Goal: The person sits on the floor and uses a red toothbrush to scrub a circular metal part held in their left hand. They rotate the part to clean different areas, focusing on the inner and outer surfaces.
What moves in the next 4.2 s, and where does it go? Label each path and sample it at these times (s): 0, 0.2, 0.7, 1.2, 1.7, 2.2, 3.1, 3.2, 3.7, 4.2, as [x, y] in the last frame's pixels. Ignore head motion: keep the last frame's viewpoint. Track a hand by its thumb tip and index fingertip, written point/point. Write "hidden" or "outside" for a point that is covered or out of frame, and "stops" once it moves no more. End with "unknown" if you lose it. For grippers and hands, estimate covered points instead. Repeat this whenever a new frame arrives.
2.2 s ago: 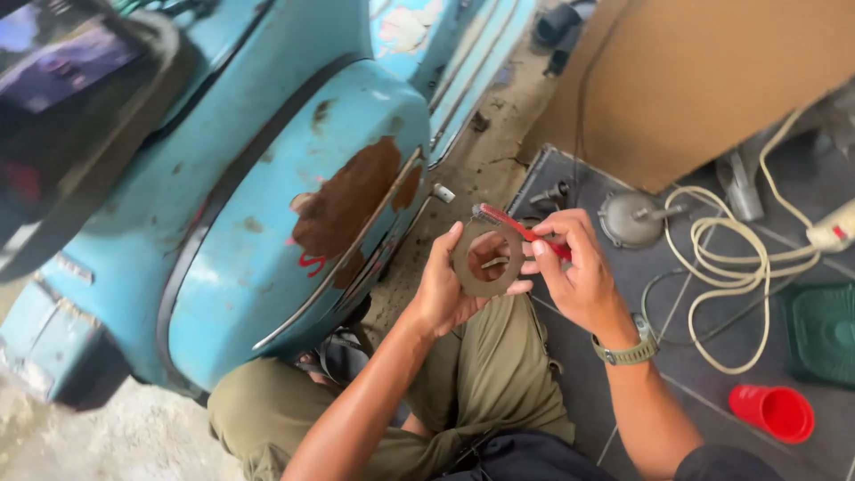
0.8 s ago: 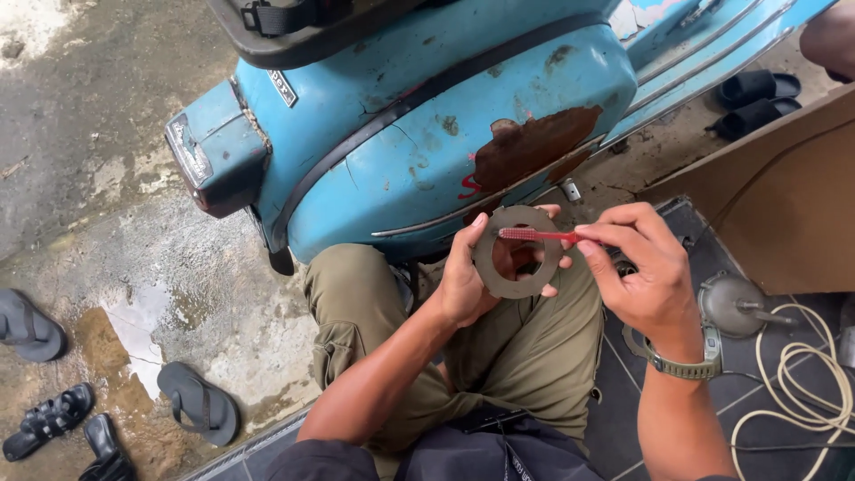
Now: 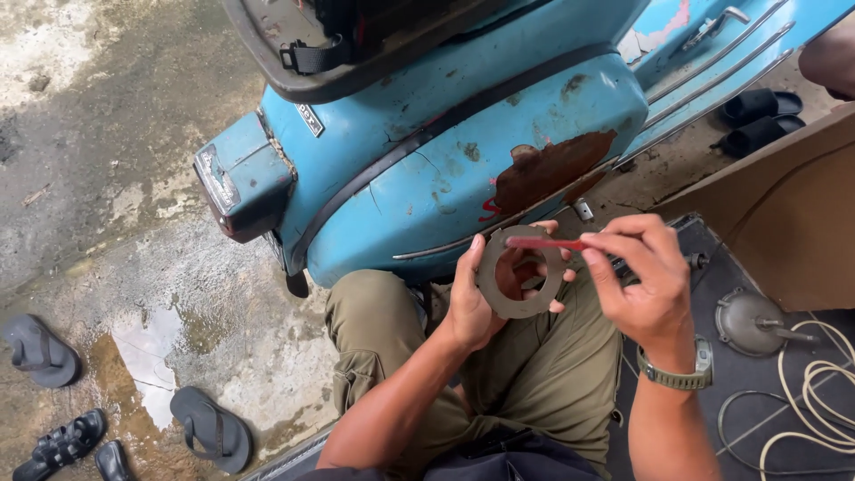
red toothbrush: [561, 244] [562, 241] [543, 251] [561, 241] [551, 254] [561, 244] [550, 249] stops
left hand: [474, 224]/[555, 227] [468, 223]/[552, 223] [467, 231]/[542, 212] [474, 235]/[542, 215] [477, 235]/[545, 216] stops
right hand: [585, 247]/[582, 238] [585, 244]/[586, 236] [565, 253]/[564, 245] [584, 246]/[583, 239] [571, 255]/[571, 248] [582, 248]/[581, 241] [571, 252]/[571, 244] [568, 254]/[569, 247] [564, 257]/[563, 249] [569, 254]/[568, 244]

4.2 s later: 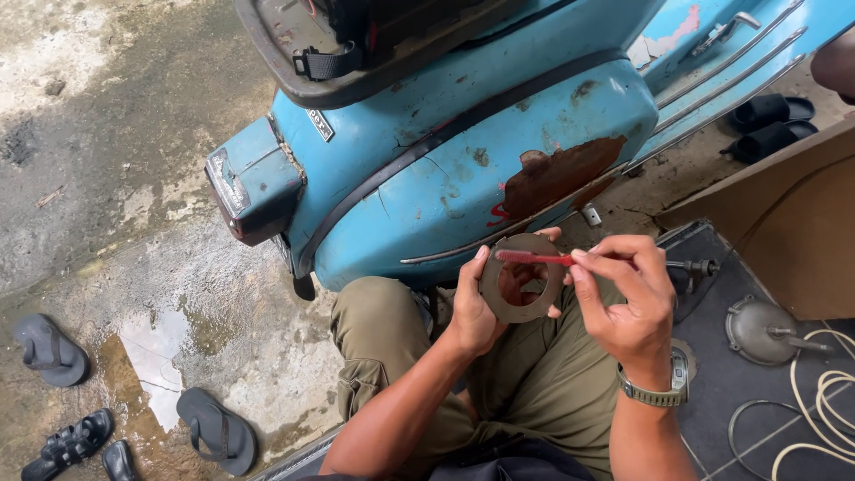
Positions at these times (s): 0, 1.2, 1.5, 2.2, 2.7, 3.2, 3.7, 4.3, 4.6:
left hand: [480, 238]/[552, 229] [479, 245]/[545, 215] [482, 245]/[546, 217] [482, 243]/[548, 219] [484, 238]/[549, 222] [484, 234]/[556, 245] [492, 227]/[563, 250] [496, 253]/[556, 229] [501, 253]/[555, 231]

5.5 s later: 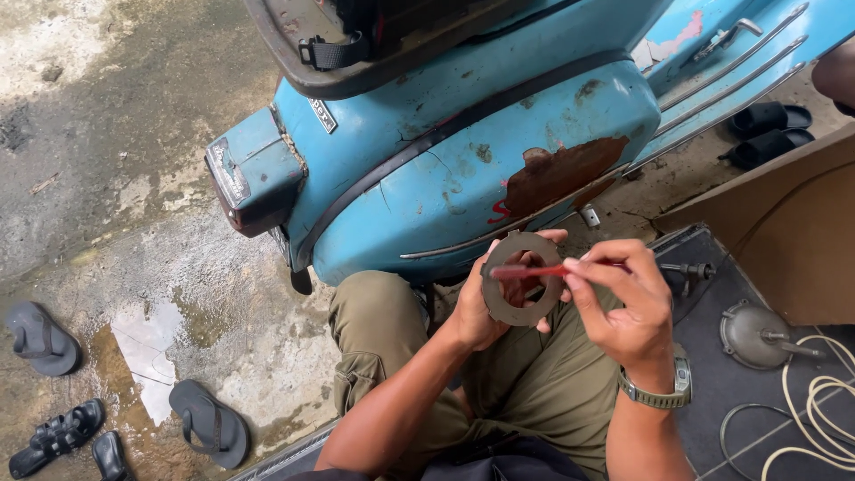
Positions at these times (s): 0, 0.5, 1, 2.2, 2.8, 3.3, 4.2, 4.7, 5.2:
red toothbrush: [549, 271] [545, 283] [553, 269] [548, 280] [551, 273] [548, 279] [551, 276] [546, 285] [544, 293]
left hand: [498, 240]/[561, 231] [498, 239]/[561, 233] [497, 240]/[559, 235] [494, 236]/[559, 232] [485, 223]/[554, 252] [489, 220]/[555, 250] [499, 218]/[562, 259] [492, 238]/[558, 236] [491, 221]/[548, 255]
right hand: [569, 275]/[567, 266] [562, 282]/[561, 273] [568, 273]/[567, 262] [564, 280]/[559, 273] [568, 276]/[566, 268] [562, 281]/[560, 273] [568, 279]/[564, 270] [561, 284]/[558, 276] [559, 291]/[558, 283]

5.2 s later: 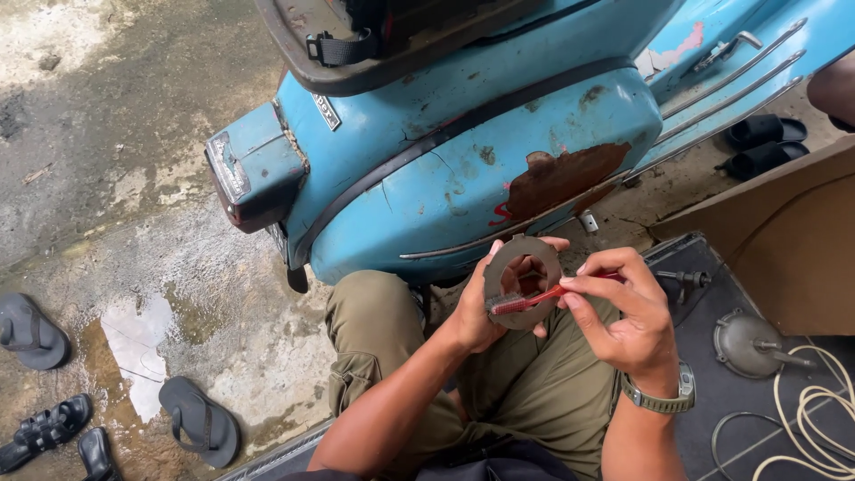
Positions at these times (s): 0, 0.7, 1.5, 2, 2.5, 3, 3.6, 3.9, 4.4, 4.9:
red toothbrush: [549, 294] [554, 281] [551, 292] [557, 292] [547, 297] [546, 299] [565, 286] [569, 285] [558, 289] [563, 283]
flat metal ring (clutch plate): [522, 283] [521, 279] [497, 261] [484, 261] [486, 261] [488, 262] [489, 263] [492, 264] [494, 264] [488, 270]
left hand: [498, 220]/[554, 256] [481, 224]/[555, 252] [448, 249]/[503, 197] [431, 266]/[474, 196] [433, 267]/[478, 196] [437, 263]/[489, 199] [435, 260]/[491, 200] [438, 262]/[494, 202] [439, 269]/[500, 207] [467, 280]/[488, 225]

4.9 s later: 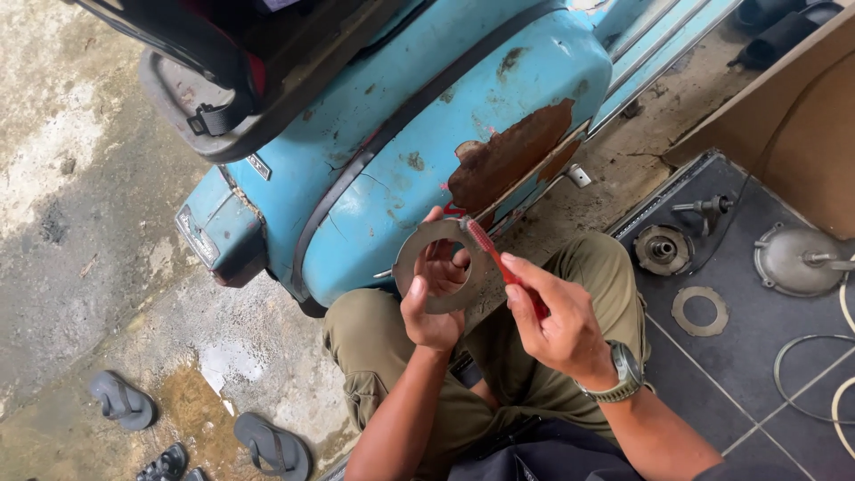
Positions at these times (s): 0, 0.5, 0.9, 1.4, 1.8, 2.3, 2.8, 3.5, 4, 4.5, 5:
red toothbrush: [505, 269] [497, 263] [492, 260] [492, 264] [491, 265] [486, 264] [481, 268] [491, 271] [494, 267] [510, 250] [511, 248]
flat metal ring (clutch plate): [441, 267] [443, 270] [444, 268] [446, 271] [446, 269] [444, 270] [438, 269] [445, 270] [452, 268] [462, 272] [472, 277]
left hand: [417, 286]/[433, 220] [420, 284]/[434, 225] [421, 283]/[433, 228] [429, 287]/[436, 231] [427, 282]/[442, 226] [422, 285]/[438, 226] [417, 285]/[428, 225] [422, 284]/[438, 229] [425, 279]/[451, 227] [434, 277]/[476, 243] [456, 280]/[479, 226]
right hand: [514, 287]/[504, 253] [504, 285]/[486, 239] [500, 281]/[483, 231] [500, 288]/[487, 238] [496, 290]/[488, 240] [489, 290]/[486, 239] [481, 296]/[478, 246] [494, 296]/[490, 248] [497, 290]/[485, 245] [517, 270]/[492, 232] [527, 261]/[493, 230]

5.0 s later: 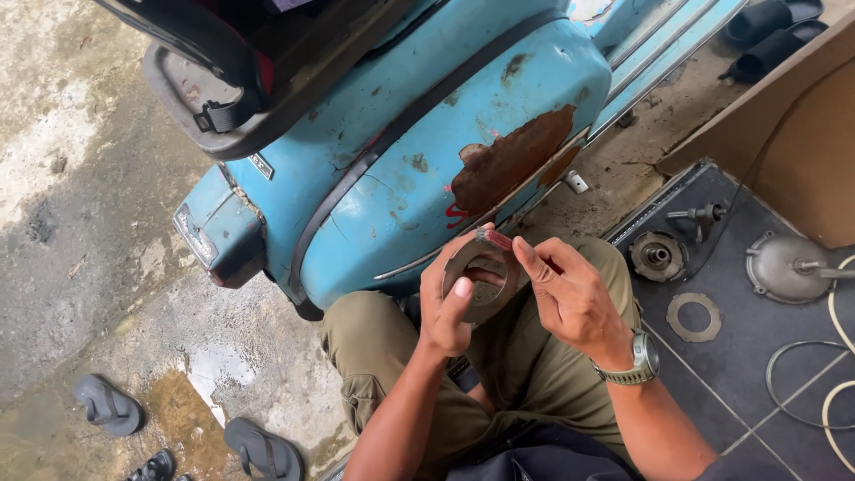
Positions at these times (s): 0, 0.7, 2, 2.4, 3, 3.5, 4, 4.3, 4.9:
red toothbrush: [520, 251] [532, 253] [532, 253] [532, 253] [531, 256] [533, 255] [538, 255] [532, 258] [541, 248]
left hand: [464, 281]/[487, 229] [456, 278]/[480, 219] [467, 293]/[501, 239] [468, 295]/[503, 237] [479, 298]/[507, 243] [440, 282]/[505, 245] [428, 268]/[501, 236] [440, 270]/[506, 236] [439, 255]/[515, 229]
right hand: [534, 264]/[502, 233] [543, 267]/[515, 237] [543, 264]/[515, 235] [543, 264]/[515, 236] [539, 264]/[514, 238] [541, 264]/[515, 238] [545, 263]/[521, 240] [544, 264]/[515, 243] [556, 251]/[545, 235]

